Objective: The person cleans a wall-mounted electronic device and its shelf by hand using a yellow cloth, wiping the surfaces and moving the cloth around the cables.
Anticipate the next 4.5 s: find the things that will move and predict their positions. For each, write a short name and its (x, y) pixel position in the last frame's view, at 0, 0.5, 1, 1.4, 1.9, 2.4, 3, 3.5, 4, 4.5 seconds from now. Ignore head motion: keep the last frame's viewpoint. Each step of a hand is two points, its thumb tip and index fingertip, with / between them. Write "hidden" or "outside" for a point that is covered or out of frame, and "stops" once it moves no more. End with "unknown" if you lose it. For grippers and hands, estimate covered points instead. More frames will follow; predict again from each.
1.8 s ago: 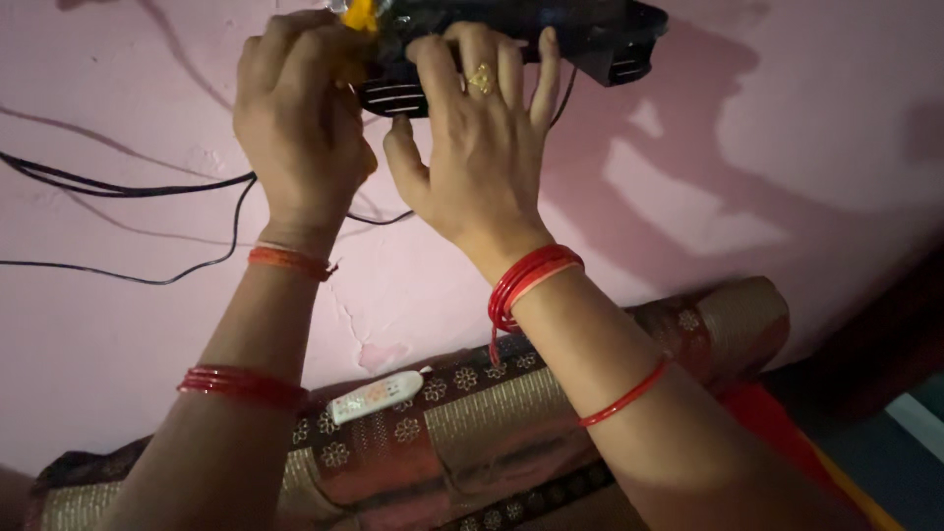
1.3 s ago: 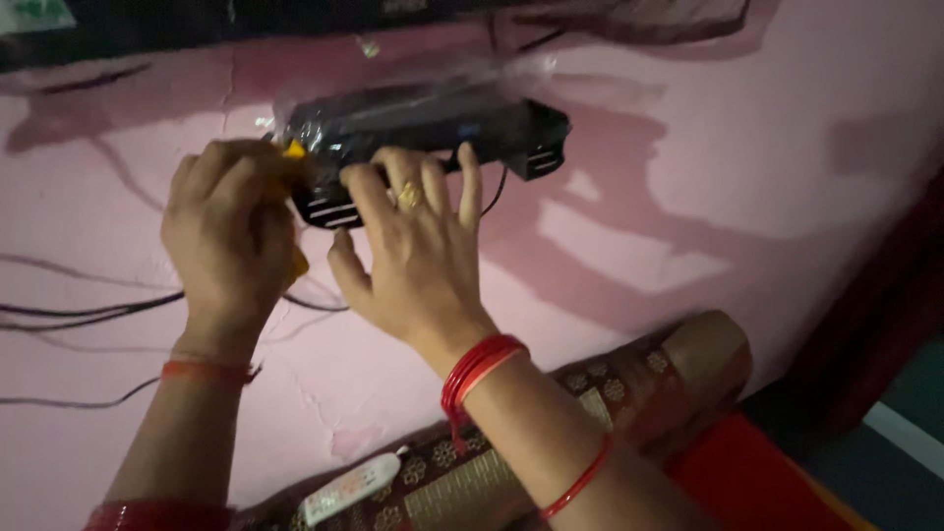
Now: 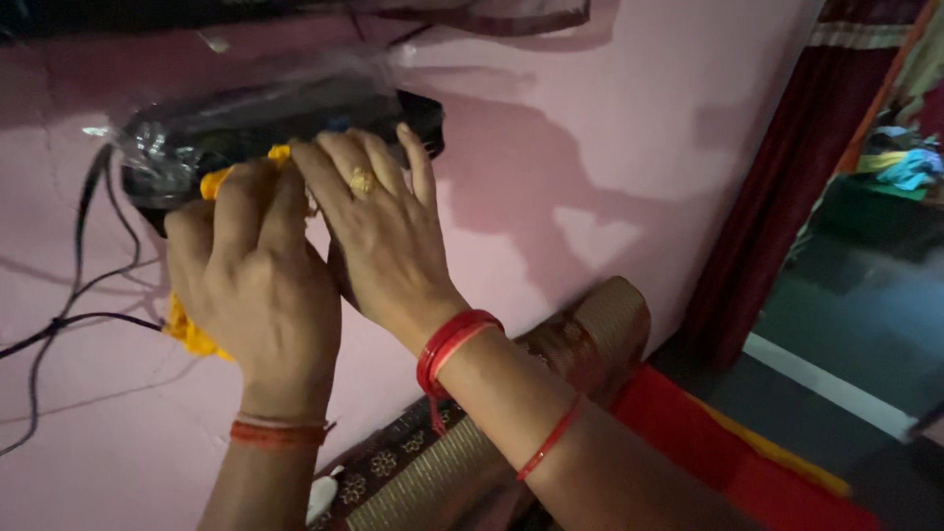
yellow cloth: (236, 229) (293, 212) (309, 202) (315, 215) (321, 206) (311, 199) (296, 208) (324, 209) (313, 203) (304, 223)
left hand: (282, 212)/(290, 178) (322, 208)/(334, 165) (345, 192)/(352, 159) (344, 185)/(353, 149) (346, 183)/(349, 167) (310, 196)/(311, 163) (287, 208)/(282, 157) (327, 206)/(316, 162) (322, 202)/(309, 160) (325, 205)/(320, 156)
right hand: (335, 206)/(298, 135) (366, 184)/(335, 115) (358, 183)/(332, 106) (353, 201)/(333, 107) (338, 208)/(332, 113) (332, 213)/(334, 103) (381, 209)/(332, 106) (365, 212)/(349, 103) (367, 213)/(347, 109) (397, 215)/(340, 132)

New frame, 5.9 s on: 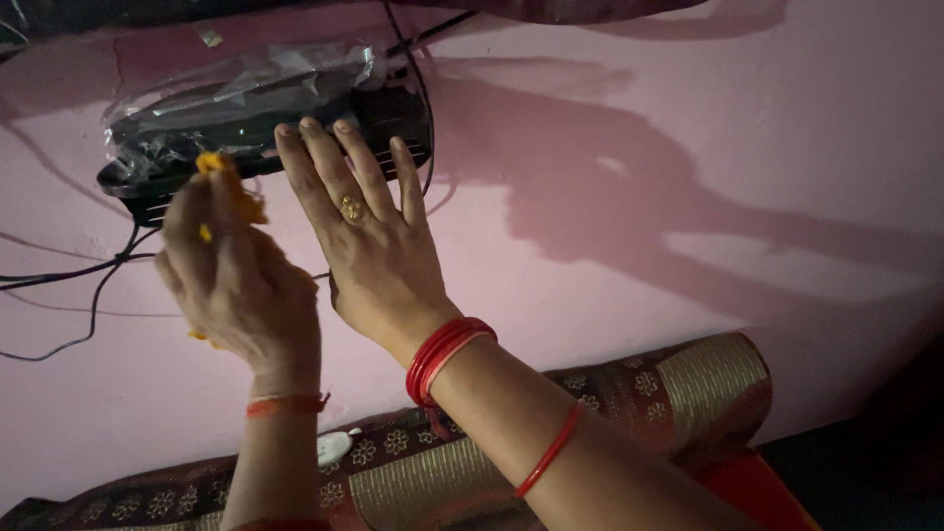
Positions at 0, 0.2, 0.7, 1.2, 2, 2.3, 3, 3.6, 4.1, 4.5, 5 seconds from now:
yellow cloth: (239, 229) (248, 225) (261, 220) (318, 258) (375, 253) (360, 218) (302, 261) (317, 258) (299, 272) (295, 276) (311, 270)
left hand: (225, 225)/(223, 172) (253, 214)/(244, 177) (281, 227)/(278, 181) (295, 243)/(264, 222) (348, 214)/(329, 192) (386, 183)/(391, 141) (384, 179)/(392, 172) (407, 173)/(409, 171) (388, 181)/(402, 162) (383, 184)/(397, 170) (408, 173)/(412, 170)
right hand: (358, 232)/(287, 138) (361, 236)/(292, 139) (345, 243)/(289, 138) (375, 196)/(359, 109) (421, 164)/(426, 96) (431, 155)/(430, 128) (422, 133)/(423, 124) (421, 139)/(421, 134) stops

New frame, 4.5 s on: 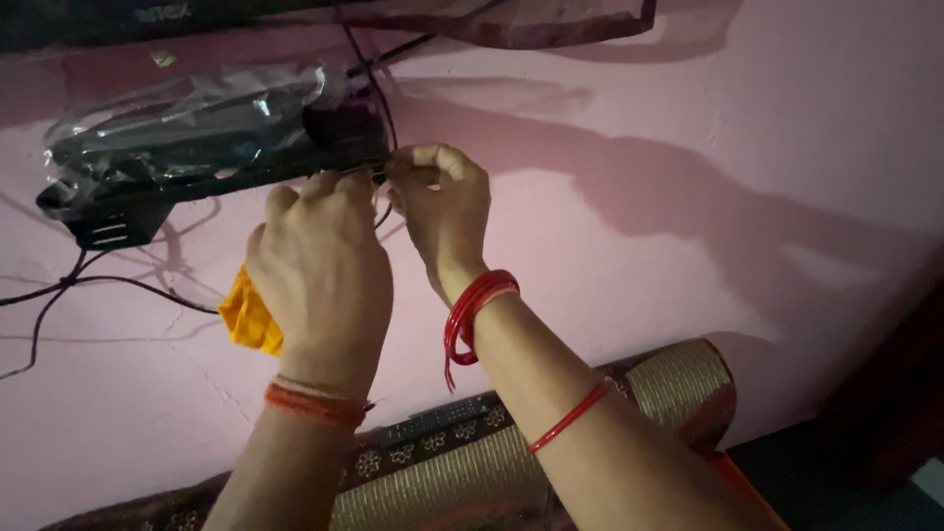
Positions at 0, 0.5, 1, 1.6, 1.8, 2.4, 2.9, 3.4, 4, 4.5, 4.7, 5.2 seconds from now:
yellow cloth: (263, 298) (279, 292) (281, 294) (362, 319) (361, 326) (365, 307) (385, 283) (379, 248) (365, 264) (359, 287) (362, 263) (381, 242)
left hand: (350, 207)/(363, 193) (374, 196)/(378, 193) (370, 195)/(378, 188) (329, 282)/(330, 274) (327, 280)/(336, 280) (318, 255)/(328, 259) (324, 243)/(322, 250) (335, 237)/(326, 187) (328, 223)/(310, 185) (348, 216)/(330, 200) (343, 224)/(328, 198) (348, 212)/(322, 193)
right hand: (391, 164)/(389, 156) (390, 161)/(389, 159) (387, 166)/(387, 159) (349, 235)/(372, 275) (347, 258)/(357, 272) (354, 242)/(361, 268) (372, 233)/(373, 216) (396, 232)/(371, 180) (354, 257)/(350, 195) (363, 265)/(332, 208) (363, 240)/(338, 194) (383, 261)/(379, 204)

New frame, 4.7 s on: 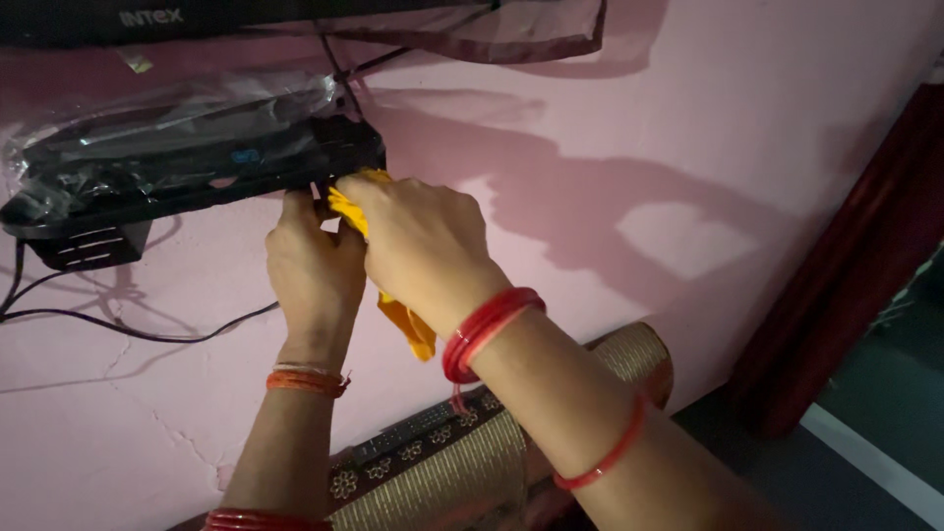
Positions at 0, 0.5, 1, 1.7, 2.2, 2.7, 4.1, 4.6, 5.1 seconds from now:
yellow cloth: (378, 254) (398, 231) (410, 240) (403, 248) (388, 250) (383, 254) (397, 242) (403, 252) (396, 238)
left hand: (344, 219)/(327, 194) (351, 207)/(322, 188) (346, 207)/(317, 175) (354, 212)/(332, 192) (349, 226)/(325, 188) (356, 223)/(325, 188) (347, 214)/(334, 202) (350, 217)/(335, 201) (346, 213)/(333, 193)
right hand: (379, 230)/(349, 186) (400, 250)/(394, 194) (406, 229)/(385, 178) (402, 229)/(380, 189) (381, 235)/(367, 194) (380, 241)/(349, 198) (407, 218)/(384, 197) (404, 236)/(376, 190) (401, 206)/(384, 191)

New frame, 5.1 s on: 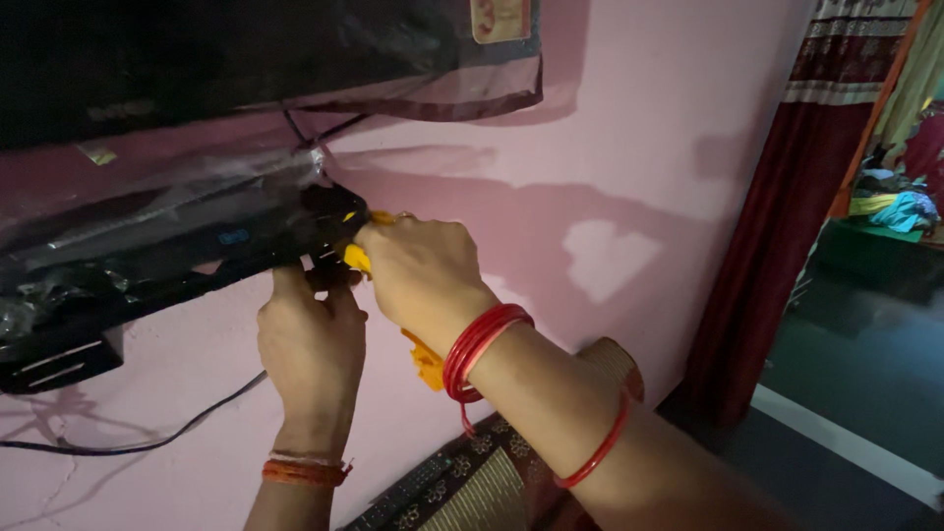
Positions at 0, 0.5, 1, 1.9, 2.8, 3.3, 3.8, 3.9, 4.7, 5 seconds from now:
yellow cloth: (388, 295) (397, 297) (392, 312) (376, 321) (329, 301) (325, 294) (329, 310) (326, 312) (290, 283) (296, 299)
left hand: (336, 277)/(321, 259) (346, 283)/(324, 265) (345, 286)/(318, 257) (354, 312)/(385, 297) (288, 259)/(316, 219) (278, 242)/(301, 220) (285, 282)/(306, 250) (284, 288)/(311, 250) (291, 237)/(315, 209) (291, 255)/(315, 231)
right hand: (391, 262)/(370, 250) (400, 275)/(368, 250) (388, 306)/(357, 261) (389, 394)/(384, 287) (344, 215)/(359, 235) (349, 209)/(362, 233) (345, 215)/(365, 241) (348, 214)/(364, 238) (303, 243)/(294, 219) (304, 245)/(309, 225)

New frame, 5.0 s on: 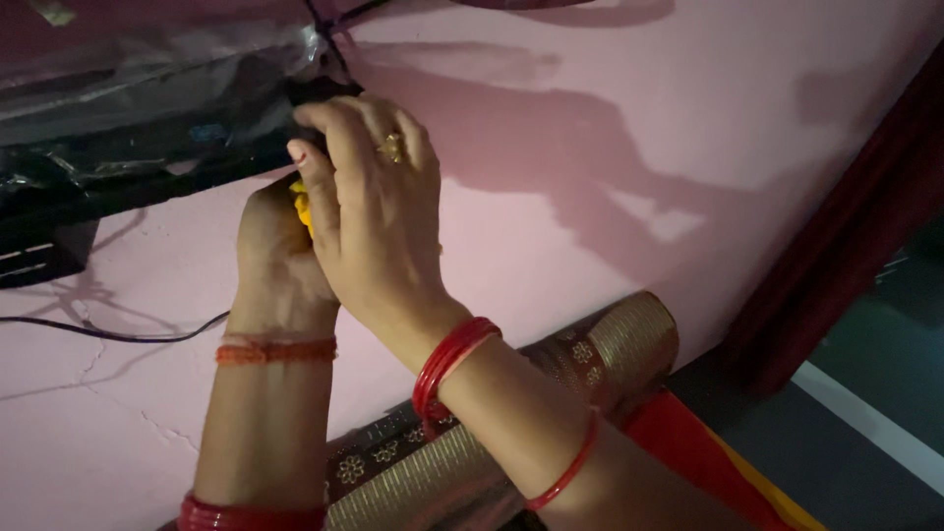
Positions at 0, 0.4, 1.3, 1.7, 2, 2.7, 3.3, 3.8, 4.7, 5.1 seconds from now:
yellow cloth: (305, 209) (313, 258) (306, 216) (318, 247) (307, 177) (322, 253) (314, 177) (318, 202) (235, 202) (227, 251)
left hand: (303, 159)/(331, 135) (294, 198)/(330, 177) (290, 159)/(325, 131) (302, 205)/(302, 176) (326, 173)/(328, 184) (306, 179)/(260, 126) (314, 177)/(331, 175) (245, 137)/(285, 116) (186, 148)/(215, 119) (168, 206)/(203, 170)
right hand: (299, 145)/(308, 122) (310, 153)/(316, 137) (308, 142)/(327, 138) (316, 147)/(328, 138) (317, 147)/(332, 140) (318, 146)/(336, 139) (322, 145)/(334, 140) (325, 166)/(335, 129) (221, 181)/(181, 152) (235, 193)/(190, 154)

